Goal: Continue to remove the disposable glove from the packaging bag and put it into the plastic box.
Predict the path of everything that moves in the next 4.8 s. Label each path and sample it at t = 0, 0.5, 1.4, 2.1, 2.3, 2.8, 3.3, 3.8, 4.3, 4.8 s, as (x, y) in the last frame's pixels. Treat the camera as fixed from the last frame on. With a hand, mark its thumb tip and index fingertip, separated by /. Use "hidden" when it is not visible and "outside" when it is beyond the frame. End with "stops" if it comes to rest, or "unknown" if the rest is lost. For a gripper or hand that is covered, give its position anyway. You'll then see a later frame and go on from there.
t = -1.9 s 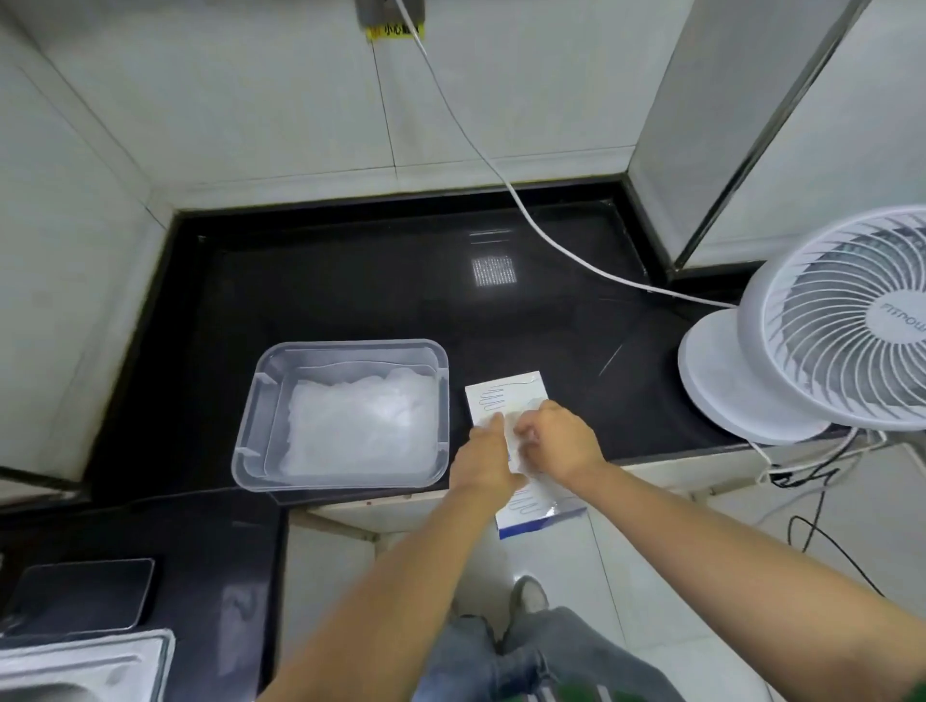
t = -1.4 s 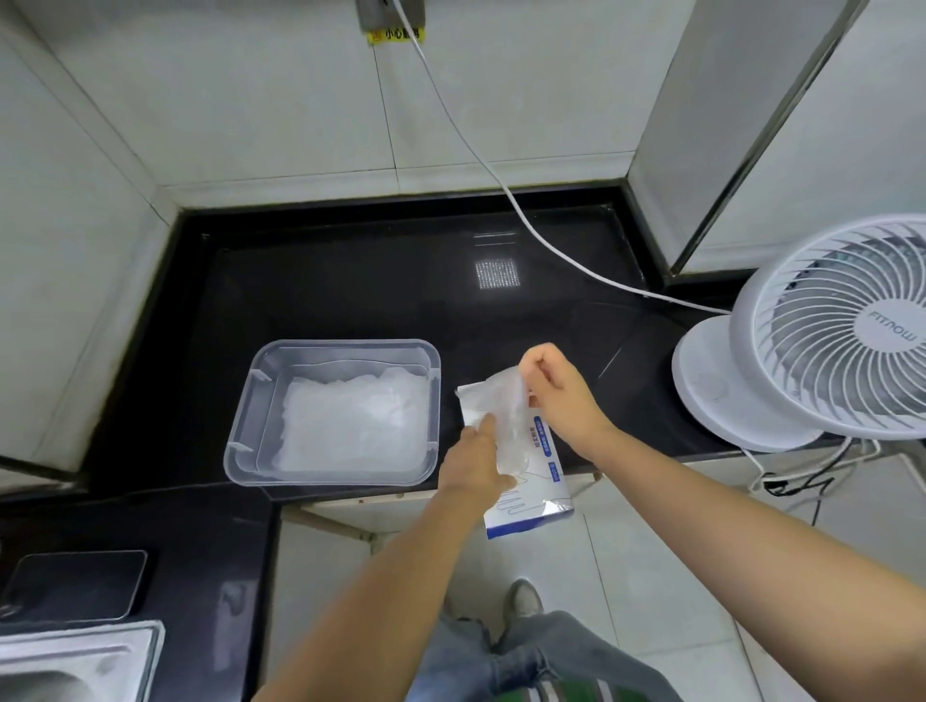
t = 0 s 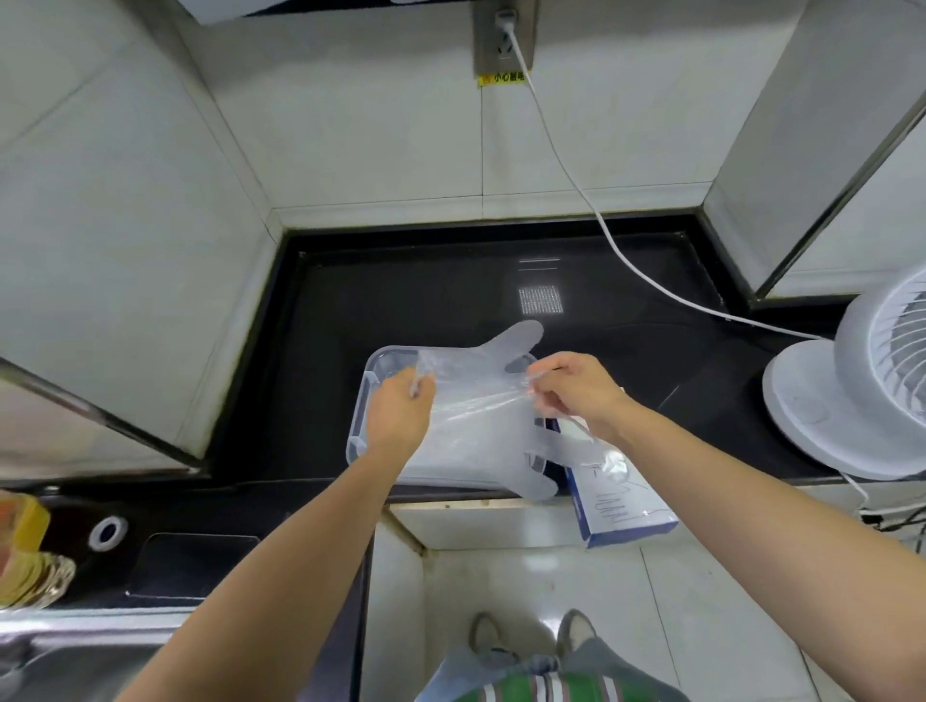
clear disposable glove: (485, 412) (454, 415) (456, 424) hidden hidden hidden hidden hidden hidden hidden
clear disposable glove: hidden hidden hidden hidden hidden (631, 401) (659, 394) (583, 398) (474, 404) (444, 417)
left hand: (423, 373)/(421, 398) (405, 380)/(400, 377) (433, 447)/(430, 404) (614, 429)/(602, 408) (608, 487)/(586, 430) (609, 497)/(589, 434) (619, 365)/(609, 379) (510, 368)/(509, 375) (410, 370)/(418, 386) (410, 397)/(409, 371)
right hand: (539, 387)/(530, 377) (457, 421)/(453, 390) (463, 438)/(471, 408) (616, 460)/(608, 458) (610, 463)/(599, 456) (645, 373)/(642, 374) (632, 383)/(626, 386) (612, 341)/(562, 372) (564, 339)/(566, 320) (454, 434)/(448, 408)

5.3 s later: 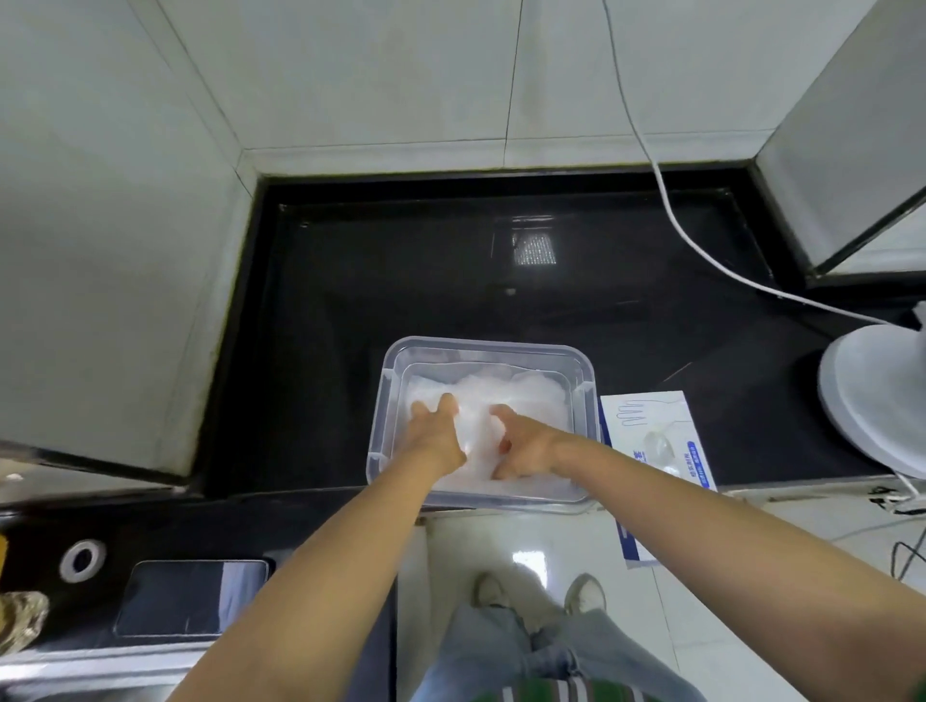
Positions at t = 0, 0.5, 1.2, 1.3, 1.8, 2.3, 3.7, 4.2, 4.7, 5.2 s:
white and blue glove package: (660, 463) (660, 463) (654, 483) (651, 485) (643, 481) (644, 483) (657, 479) stops
clear disposable glove: hidden hidden hidden hidden hidden (700, 417) (551, 419) (499, 436) (496, 427) (483, 430)
left hand: (461, 451)/(455, 401) (463, 425)/(456, 401) (688, 446)/(670, 429) (672, 465)/(647, 435) (654, 516)/(634, 433) (656, 501)/(634, 459) (528, 420)/(495, 352) (435, 386)/(444, 405) (429, 378)/(425, 386) (451, 393)/(438, 361)
right hand: (491, 477)/(488, 403) (493, 422)/(490, 383) (654, 459)/(651, 447) (652, 474)/(647, 450) (664, 459)/(658, 474) (729, 376)/(719, 379) (570, 412)/(564, 412) (559, 346)/(534, 357) (569, 382)/(561, 381) (494, 442)/(490, 394)

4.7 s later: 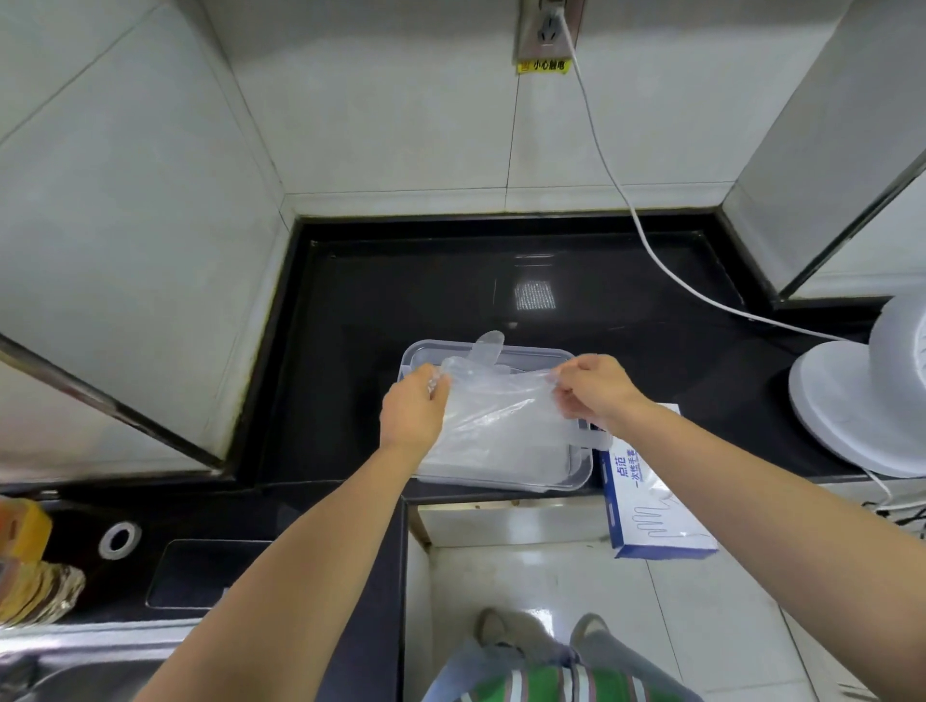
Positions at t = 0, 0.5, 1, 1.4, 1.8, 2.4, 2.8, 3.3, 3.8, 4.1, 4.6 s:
white and blue glove package: (651, 488) (651, 488) (651, 488) (651, 488) (651, 488) (639, 482) (640, 487) (632, 470) (642, 453) stops
clear disposable glove: (499, 412) (488, 422) (489, 425) (490, 425) (499, 431) hidden hidden hidden hidden hidden hidden
clear disposable glove: hidden hidden hidden hidden hidden (656, 463) (666, 473) (709, 429) (674, 387) (637, 373) (535, 400)
left hand: (441, 371)/(438, 380) (459, 391)/(448, 365) (472, 435)/(459, 404) (480, 445)/(453, 411) (529, 377)/(526, 384) (651, 481)/(635, 437) (657, 506)/(625, 441) (644, 470)/(613, 436) (649, 382)/(633, 383) (573, 358)/(574, 368) (459, 374)/(465, 393)
right hand: (562, 376)/(555, 376) (498, 434)/(494, 394) (504, 442)/(515, 407) (503, 441)/(517, 418) (567, 361)/(553, 370) (660, 477)/(645, 457) (660, 453)/(652, 466) (717, 396)/(709, 402) (670, 392)/(657, 394) (662, 332)/(610, 359) (587, 391)/(576, 384)

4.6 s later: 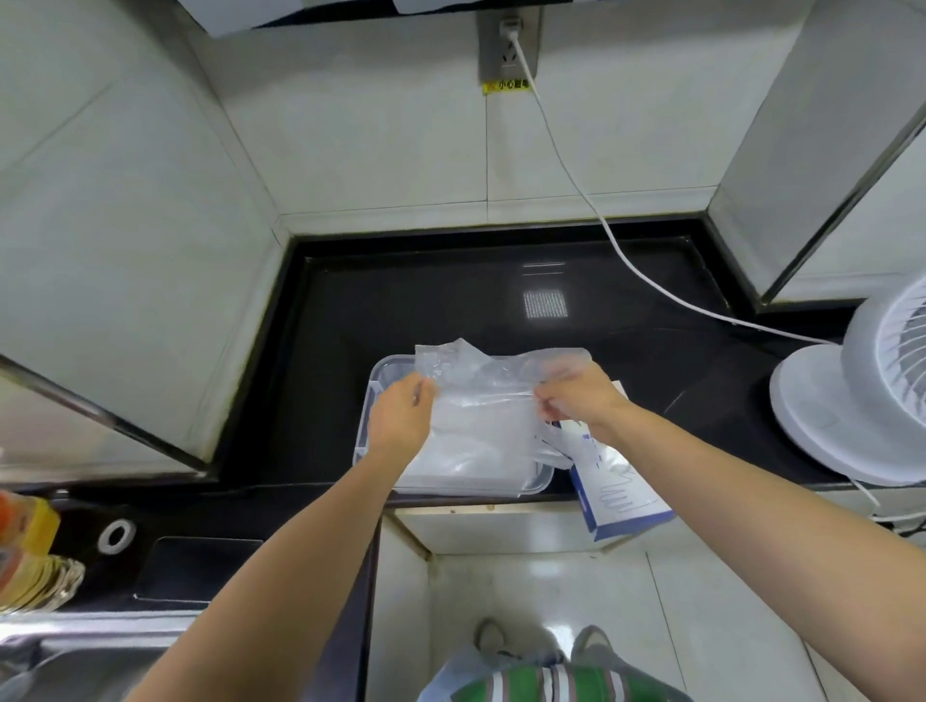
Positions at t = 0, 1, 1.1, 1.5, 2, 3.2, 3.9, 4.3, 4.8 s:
clear disposable glove: (489, 405) (458, 424) (457, 426) (459, 431) (458, 430) hidden hidden hidden hidden
clear disposable glove: hidden hidden hidden hidden hidden (645, 408) (643, 396) (573, 385) (487, 410)
left hand: (422, 381)/(428, 399) (443, 436)/(442, 409) (435, 454)/(437, 412) (426, 467)/(436, 413) (511, 367)/(508, 375) (618, 487)/(594, 428) (595, 375)/(578, 377) (517, 376)/(527, 377) (437, 373)/(436, 381)
right hand: (545, 397)/(537, 390) (465, 461)/(454, 421) (464, 456)/(461, 420) (473, 469)/(477, 409) (569, 373)/(560, 384) (660, 376)/(657, 380) (617, 383)/(614, 395) (569, 350)/(555, 343) (516, 390)/(516, 385)

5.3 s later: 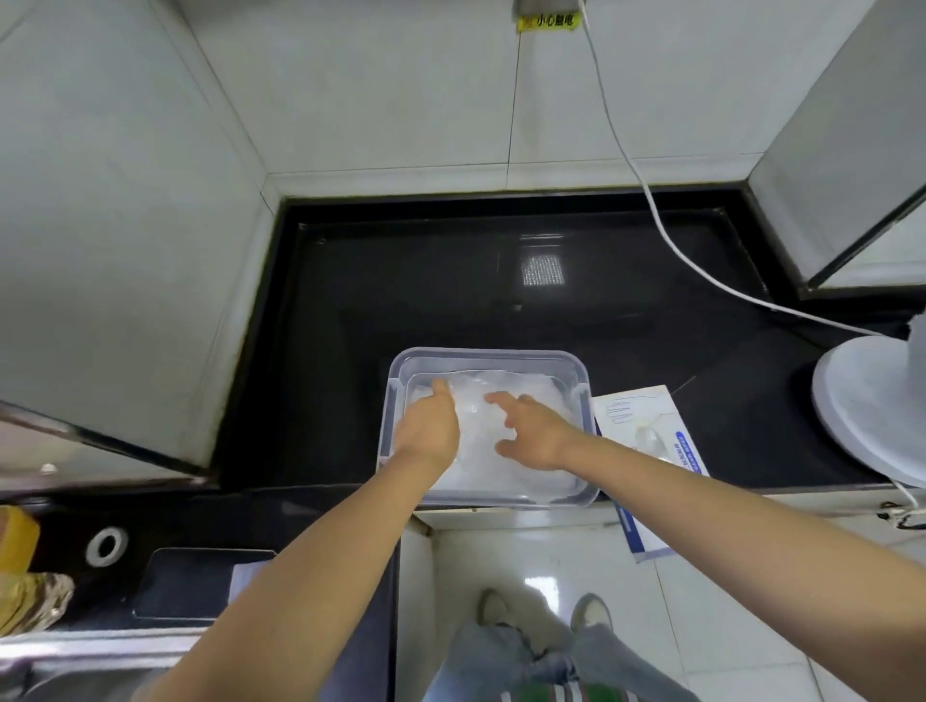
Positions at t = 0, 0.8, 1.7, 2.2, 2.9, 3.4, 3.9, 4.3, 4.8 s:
white and blue glove package: (653, 459) (653, 459) (656, 478) (647, 488) (633, 461) (640, 465) (651, 464) stops
clear disposable glove: hidden hidden hidden hidden (719, 443) (716, 455) (776, 413) (668, 461) (553, 446)
left hand: (442, 404)/(434, 373) (462, 473)/(466, 411) (653, 412)/(642, 403) (661, 514)/(632, 432) (650, 482)/(614, 412) (643, 482)/(642, 412) (654, 392)/(656, 372) (617, 367)/(618, 377) (512, 355)/(494, 380)
right hand: (492, 438)/(482, 393) (488, 465)/(481, 417) (663, 441)/(651, 444) (663, 471)/(659, 482) (741, 387)/(731, 390) (709, 426)/(709, 424) (796, 340)/(731, 348) (635, 396)/(623, 427) (568, 366)/(550, 366)

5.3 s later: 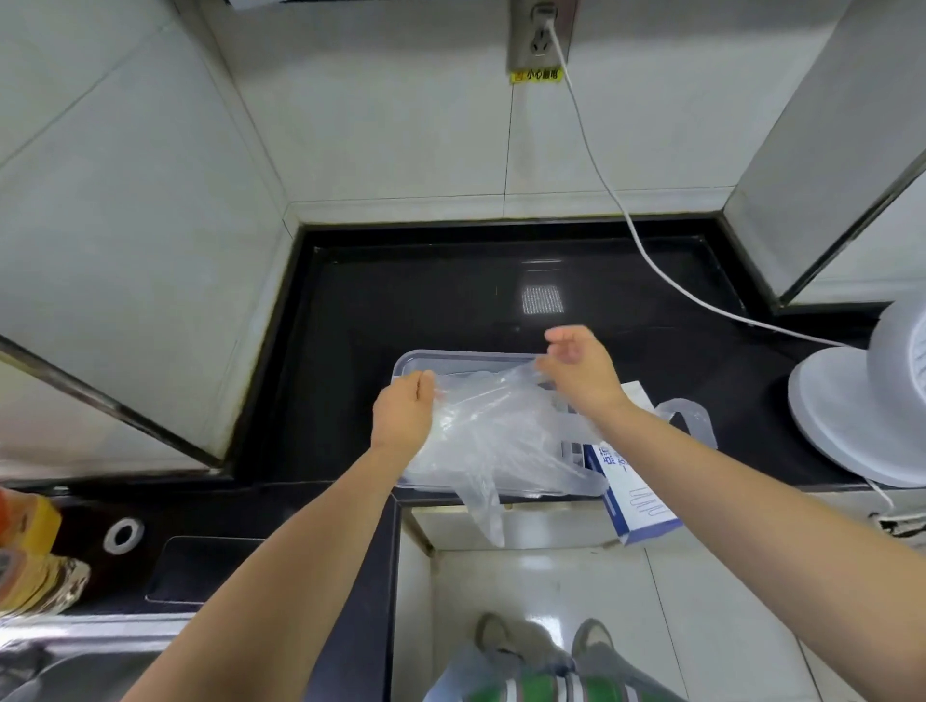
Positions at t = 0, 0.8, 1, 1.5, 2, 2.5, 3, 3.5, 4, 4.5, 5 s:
clear disposable glove: (684, 421) (684, 421) (684, 421) (684, 421) (684, 421) (652, 446) (683, 425) (664, 404) (581, 425) (514, 425) (487, 429)
left hand: (421, 371)/(432, 402) (462, 428)/(457, 403) (454, 468)/(446, 409) (453, 470)/(456, 406) (480, 400)/(469, 384) (625, 430)/(625, 405) (640, 499)/(628, 431) (607, 344)/(626, 351) (564, 377)/(564, 374) (444, 395)/(443, 388) (456, 394)/(443, 370)
right hand: (539, 362)/(544, 340) (477, 457)/(471, 420) (477, 441)/(474, 426) (497, 441)/(501, 404) (548, 367)/(540, 373) (662, 430)/(667, 440) (714, 413)/(704, 415) (704, 386)/(689, 382) (589, 400)/(592, 410) (584, 353)/(585, 334) (494, 434)/(484, 408)

